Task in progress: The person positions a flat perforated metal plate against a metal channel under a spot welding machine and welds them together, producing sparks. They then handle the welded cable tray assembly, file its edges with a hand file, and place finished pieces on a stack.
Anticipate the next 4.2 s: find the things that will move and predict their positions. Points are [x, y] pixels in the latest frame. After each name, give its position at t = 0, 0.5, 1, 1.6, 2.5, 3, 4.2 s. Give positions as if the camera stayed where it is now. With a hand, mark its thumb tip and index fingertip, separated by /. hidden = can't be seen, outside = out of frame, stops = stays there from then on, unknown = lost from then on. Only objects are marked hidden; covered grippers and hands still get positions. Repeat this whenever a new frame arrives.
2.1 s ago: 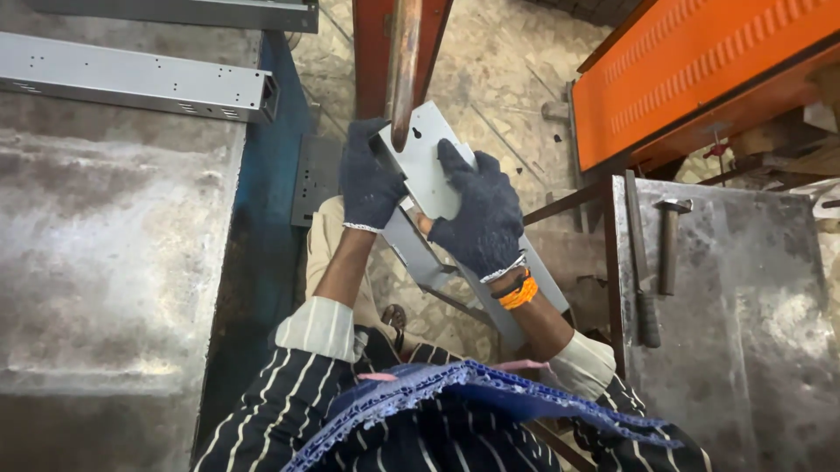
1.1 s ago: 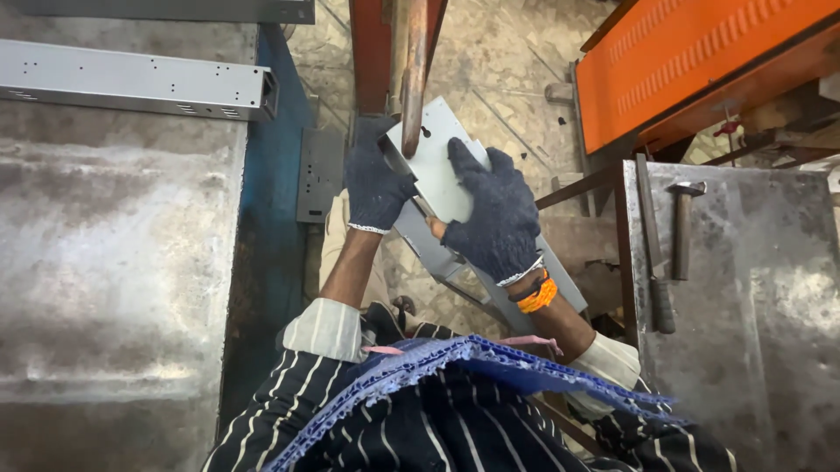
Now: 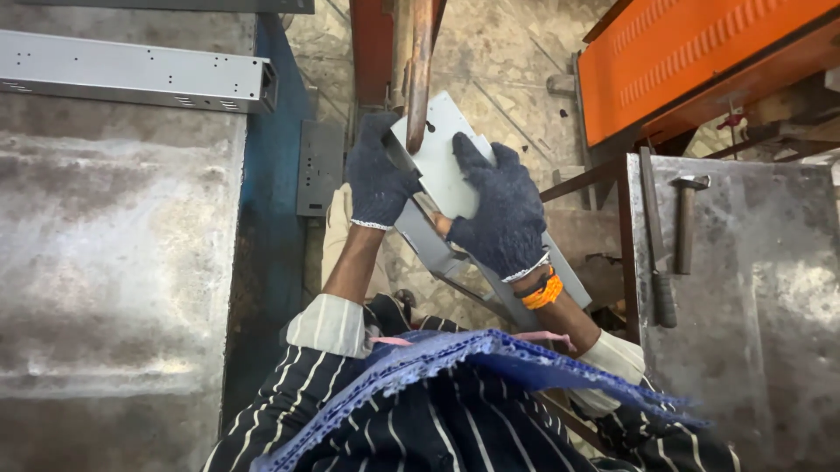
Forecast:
grey sheet-metal frame assembly: [490, 232] [489, 227] [485, 222] [496, 213] [507, 208] [465, 246] [490, 315]
left hand: [434, 163]/[399, 122] [435, 162]/[398, 118] [431, 150]/[386, 114] [431, 174]/[397, 118] [435, 177]/[396, 134] [421, 188]/[400, 126] [353, 207]/[363, 219]
right hand: [438, 220]/[461, 141] [437, 217]/[458, 139] [428, 206]/[449, 129] [455, 209]/[466, 131] [466, 214]/[468, 135] [431, 224]/[470, 138] [446, 285]/[493, 191]

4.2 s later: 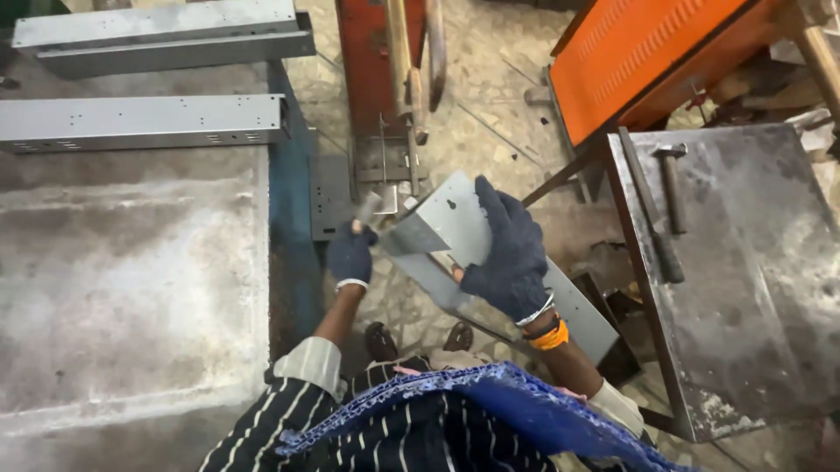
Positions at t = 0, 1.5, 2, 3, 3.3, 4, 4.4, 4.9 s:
grey sheet-metal frame assembly: [499, 286] [431, 231] [438, 270] [379, 321] [378, 278] [368, 208] [367, 210] [373, 234]
small flat metal strip: [366, 211] [500, 219] [305, 165] [385, 188] [378, 154] [340, 96] [335, 96] [356, 155]
left hand: [358, 222]/[367, 233] [483, 245]/[491, 211] [290, 184]/[298, 186] [377, 209]/[389, 215] [360, 167]/[371, 170] [326, 108]/[336, 129] [320, 110]/[333, 114] [337, 157]/[357, 158]
right hand: [456, 268]/[484, 178] [489, 264]/[500, 248] [515, 282]/[526, 266] [465, 251]/[450, 233] [425, 261]/[456, 171] [400, 193]/[426, 120] [402, 195]/[428, 121] [409, 197]/[428, 159]

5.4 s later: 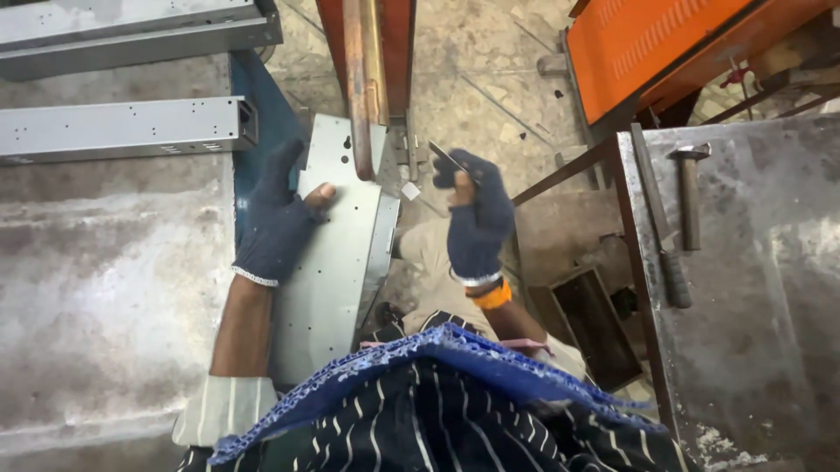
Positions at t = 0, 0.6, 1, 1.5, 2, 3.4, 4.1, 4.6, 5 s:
small flat metal strip: [451, 160] [407, 144] hidden hidden hidden hidden hidden hidden hidden
left hand: [333, 189]/[303, 140] [337, 188]/[309, 140] [341, 189]/[327, 140] [350, 185]/[328, 142] [349, 181]/[323, 144] [346, 184]/[325, 151] [350, 185]/[327, 156] [350, 184]/[330, 153] [351, 183]/[332, 147]
right hand: [460, 174]/[453, 163] [426, 155]/[417, 140] [412, 159]/[404, 139] [409, 137]/[391, 124] [361, 197]/[396, 131] [379, 187]/[398, 132] [400, 155]/[395, 137] [364, 203]/[392, 140] [364, 190]/[400, 136]

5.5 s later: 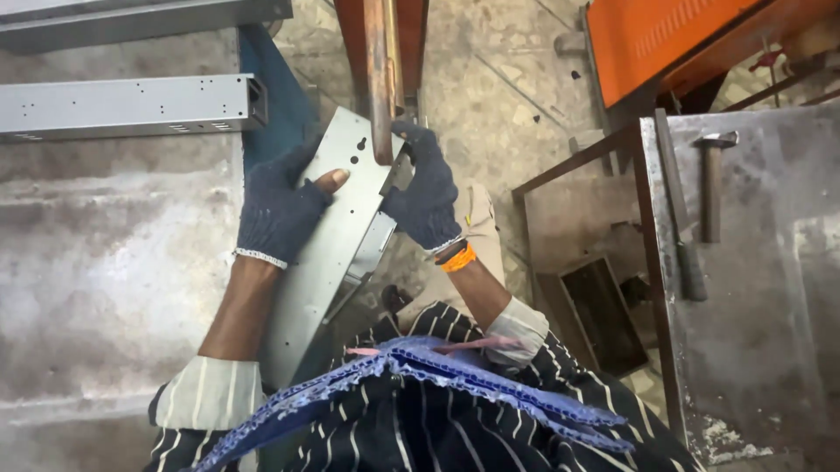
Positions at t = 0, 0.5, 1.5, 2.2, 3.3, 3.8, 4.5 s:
right hand: [362, 182]/[394, 128] [359, 180]/[391, 127] [364, 181]/[395, 128] [397, 148]/[392, 131] [355, 190]/[391, 135] [360, 178]/[398, 126] [362, 176]/[400, 122]

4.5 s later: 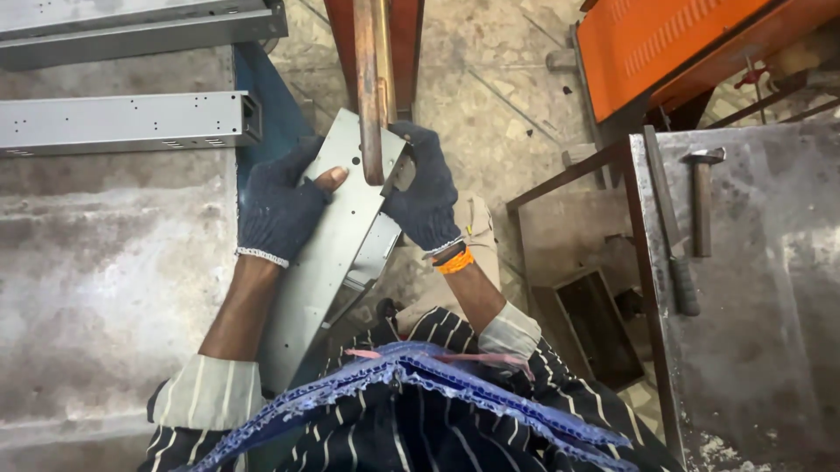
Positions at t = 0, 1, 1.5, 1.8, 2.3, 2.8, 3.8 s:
grey sheet-metal frame assembly: [325, 252] [326, 256] [289, 241] [271, 231] [251, 224] [271, 252] [416, 389]
left hand: [340, 173]/[325, 141] [342, 169]/[329, 137] [337, 151]/[325, 128] [332, 154]/[316, 126] [340, 149]/[324, 139] [335, 151]/[324, 179] [476, 296]/[479, 279]
right hand: [360, 183]/[398, 130] [381, 178]/[401, 126] [411, 218]/[403, 145] [402, 229]/[403, 153] [398, 240]/[407, 169] [403, 232]/[411, 175] [518, 301]/[504, 279]

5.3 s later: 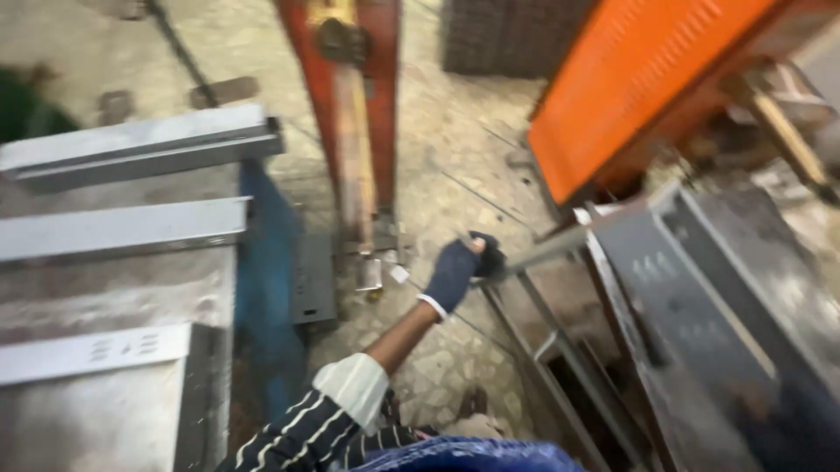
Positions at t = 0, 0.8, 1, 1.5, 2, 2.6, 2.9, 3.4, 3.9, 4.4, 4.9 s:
grey sheet-metal frame assembly: [669, 334] outside outside [839, 262] [709, 239] stops
grey sheet-metal frame assembly: [85, 413] [85, 413] [85, 413] [85, 413] [85, 413] [4, 445] [2, 441] [71, 406] [282, 350] [502, 338] [462, 337]
small flat metal strip: hidden [543, 256] [560, 254] [485, 278] [302, 314] [172, 362] [181, 361] [281, 319] [424, 259] [423, 300] [341, 356]
left hand: [477, 241]/[491, 245] [557, 262]/[549, 292] [568, 258]/[562, 294] [495, 282]/[503, 286] [308, 313]/[315, 323] [181, 368]/[169, 378] [185, 364]/[176, 377] [276, 321]/[267, 332] [430, 267]/[427, 277] [433, 298]/[453, 312] [342, 342]/[365, 338]
right hand: [625, 450]/[643, 452] outside [805, 221]/[816, 204] [605, 230]/[603, 207] [381, 359]/[368, 333] [386, 362]/[386, 346] [391, 360]/[391, 345] [364, 348]/[360, 325] [432, 286]/[418, 273] [477, 283]/[449, 257] [424, 279]/[400, 267]

